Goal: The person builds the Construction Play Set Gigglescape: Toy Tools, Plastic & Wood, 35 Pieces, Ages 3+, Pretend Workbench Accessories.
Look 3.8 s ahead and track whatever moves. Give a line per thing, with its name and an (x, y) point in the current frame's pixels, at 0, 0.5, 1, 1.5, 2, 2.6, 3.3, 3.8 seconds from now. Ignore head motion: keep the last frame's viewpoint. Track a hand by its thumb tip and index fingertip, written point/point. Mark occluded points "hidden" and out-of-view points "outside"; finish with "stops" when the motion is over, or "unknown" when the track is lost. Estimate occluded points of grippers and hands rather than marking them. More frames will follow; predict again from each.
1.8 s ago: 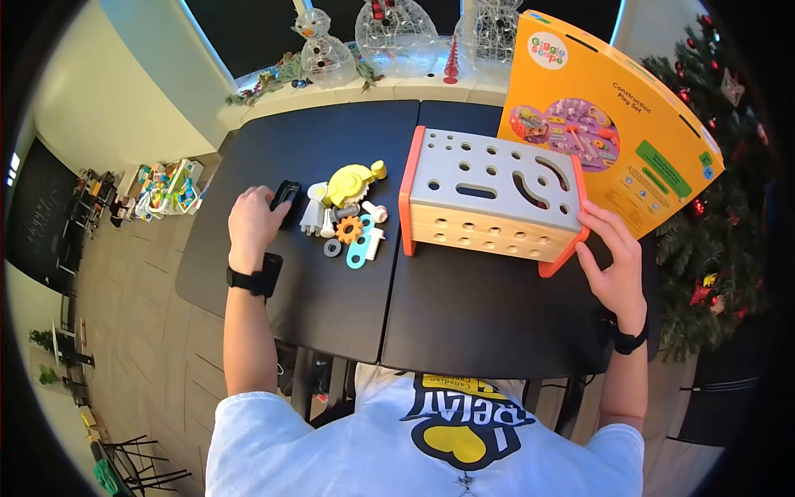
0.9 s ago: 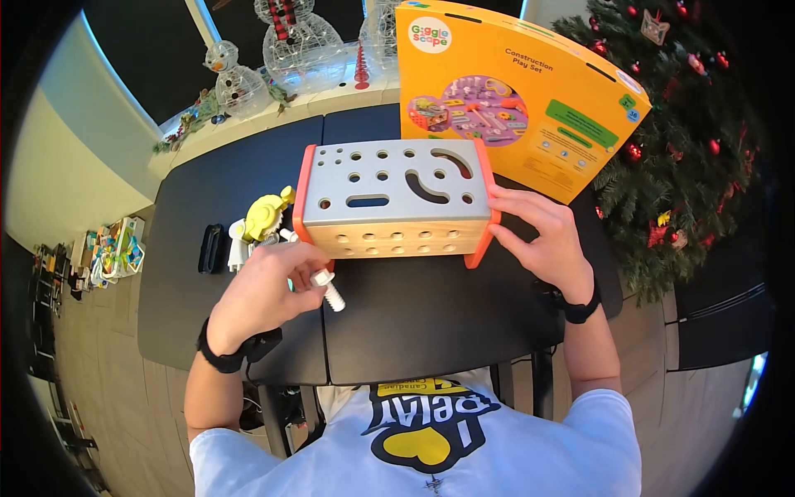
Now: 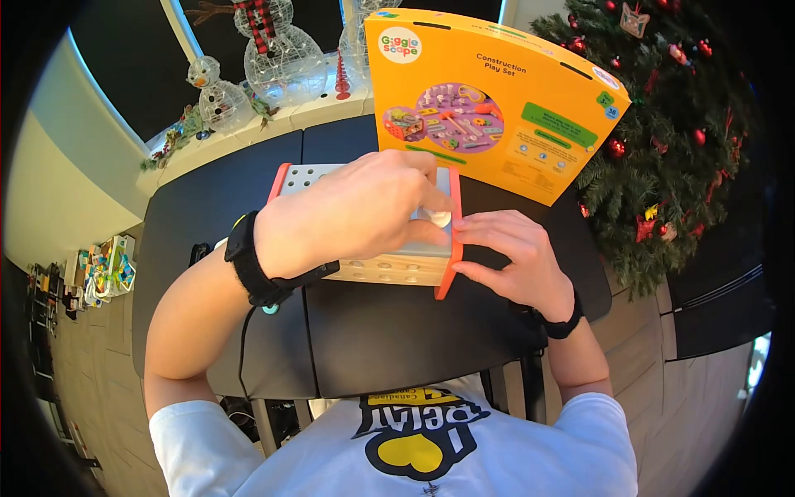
left hand: (429, 227)/(438, 210) (426, 229)/(441, 215) (429, 231)/(449, 212) (425, 231)/(439, 229) (434, 229)/(444, 218) (429, 228)/(430, 219) (436, 228)/(437, 223) (431, 220)/(423, 210)

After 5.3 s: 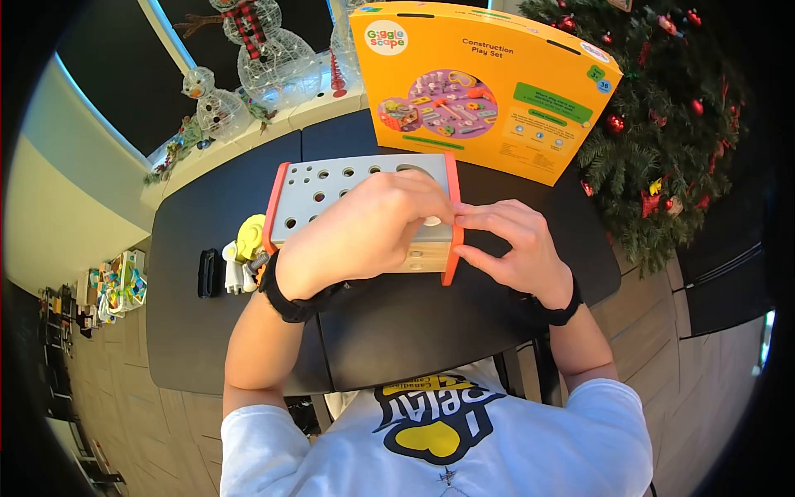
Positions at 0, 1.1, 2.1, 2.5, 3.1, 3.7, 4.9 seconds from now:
left hand: (443, 234)/(448, 215) (432, 227)/(435, 218) (426, 210)/(425, 200) (421, 223)/(439, 219) (429, 226)/(441, 221) (432, 222)/(440, 214) (418, 233)/(420, 219)

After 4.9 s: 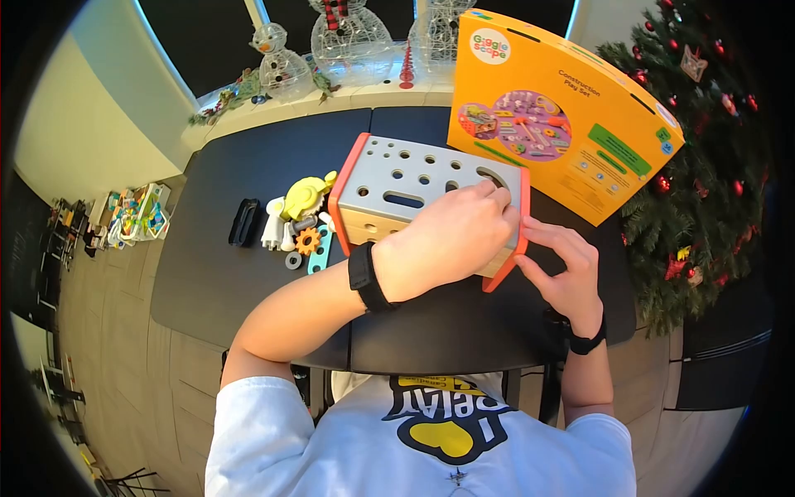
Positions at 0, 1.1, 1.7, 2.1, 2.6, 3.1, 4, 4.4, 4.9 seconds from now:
wooden toy toolbox with orange ends: (431, 205) (434, 207) (435, 209) (432, 215) (431, 217) (431, 219) (434, 215) (436, 212) (453, 207)
gray toy bolt: (304, 224) (300, 224) (301, 226) (346, 241) (415, 378) (427, 365) (443, 264) (453, 255) (453, 255)
left hand: (488, 235)/(493, 222) (292, 235)/(287, 222) (295, 234)/(290, 219) (327, 248)/(328, 240) (400, 373)/(423, 347) (410, 379)/(447, 369) (445, 281)/(420, 259) (430, 253)/(406, 237) (374, 269)/(379, 232)
right hand: (518, 259)/(527, 234) (532, 261)/(533, 225) (526, 268)/(534, 233) (517, 280)/(527, 246) (518, 279)/(526, 247) (519, 279)/(526, 247) (511, 286)/(526, 252) (519, 272)/(534, 237) (519, 276)/(518, 263)

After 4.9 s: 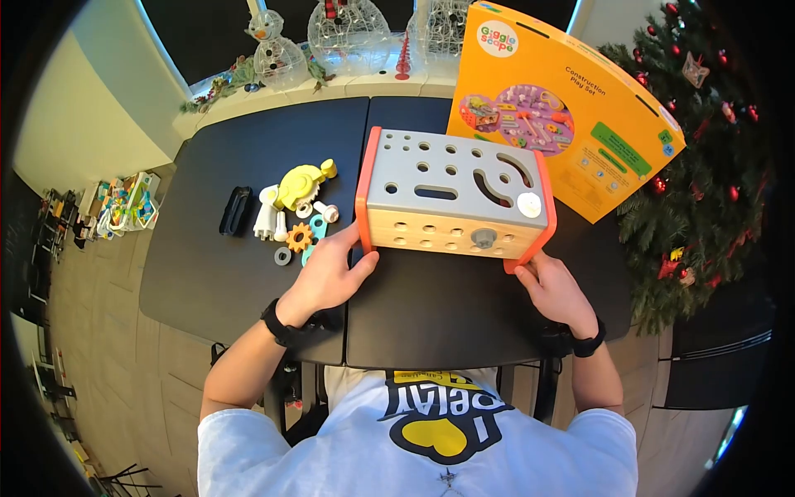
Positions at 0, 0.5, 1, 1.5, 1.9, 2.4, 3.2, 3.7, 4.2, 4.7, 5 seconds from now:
wooden toy toolbox with orange ends: (455, 199) (477, 223) (471, 237) (453, 238) (456, 232) (476, 240) stops
white toy bolt: (529, 205) (521, 199) (512, 192) (485, 205) (460, 192) (455, 199) stops
gray toy bolt: (483, 237) (507, 176) (486, 179) (457, 205) (444, 204) (440, 216) (440, 214) hidden hidden hidden hidden
gray toy nut: (283, 256) (283, 256) (283, 256) (283, 256) (283, 256) (286, 258) (290, 261) (441, 198) (498, 204) (481, 208) (474, 210)
left hand: (373, 260)/(378, 222) (391, 305)/(384, 202) (384, 257)/(380, 208) (354, 205)/(345, 206) (391, 278)/(353, 243) (314, 266)/(304, 253) (292, 274)/(295, 250) (434, 219)/(443, 187) (478, 203)/(482, 186) (442, 210)/(423, 210) (439, 209)/(416, 208)
right hand: (520, 270)/(518, 257) (575, 258)/(567, 207) (569, 216)/(557, 186) (557, 256)/(533, 182) (554, 184)/(537, 170) (545, 165)/(534, 164) (534, 209)/(533, 189) (496, 239)/(493, 195) (505, 217)/(502, 184) (492, 221)/(491, 208) (478, 220)/(481, 207)

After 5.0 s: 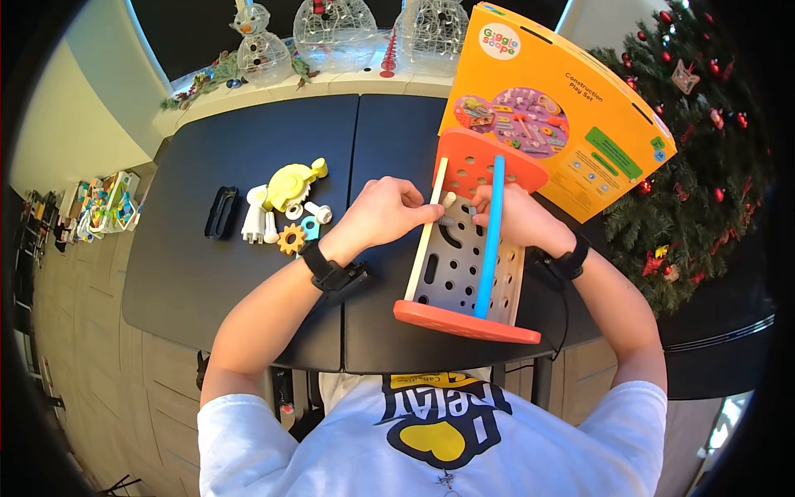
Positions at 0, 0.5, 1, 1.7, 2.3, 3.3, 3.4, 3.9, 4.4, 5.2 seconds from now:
gray toy nut: (471, 211) (453, 215) (452, 221) (458, 222) (452, 221) (458, 222) stops
right hand: (475, 221)/(477, 208) (461, 223)/(469, 216) (456, 225)/(465, 223) (454, 236)/(467, 221) (453, 222)/(459, 232) (454, 220)/(459, 225) (455, 224)/(458, 228) (452, 213)/(462, 223) (452, 213)/(458, 226) (452, 230)/(460, 217)

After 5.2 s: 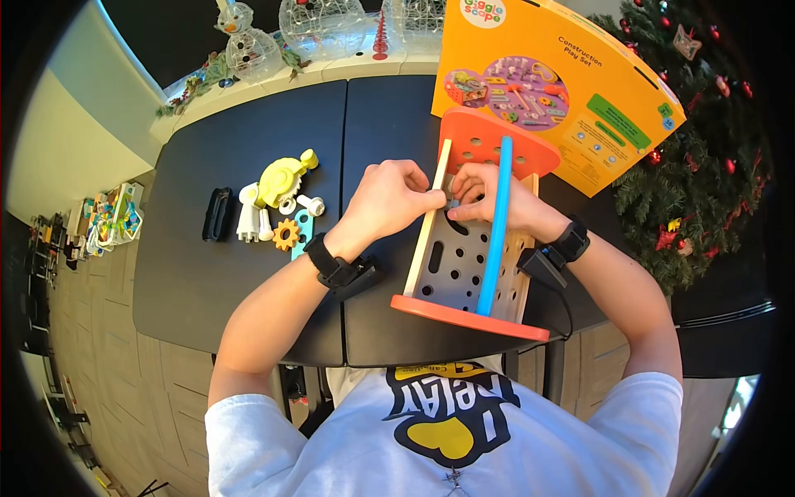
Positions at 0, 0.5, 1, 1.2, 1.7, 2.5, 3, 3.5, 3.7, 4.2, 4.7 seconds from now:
right hand: (447, 213)/(457, 199) (446, 193)/(456, 201) (452, 202)/(455, 216) (451, 193)/(459, 222) (447, 195)/(455, 221) (447, 187)/(457, 214) (444, 193)/(450, 214) (443, 206)/(452, 204) (442, 200)/(450, 217) (448, 196)/(452, 215) (443, 208)/(452, 214)

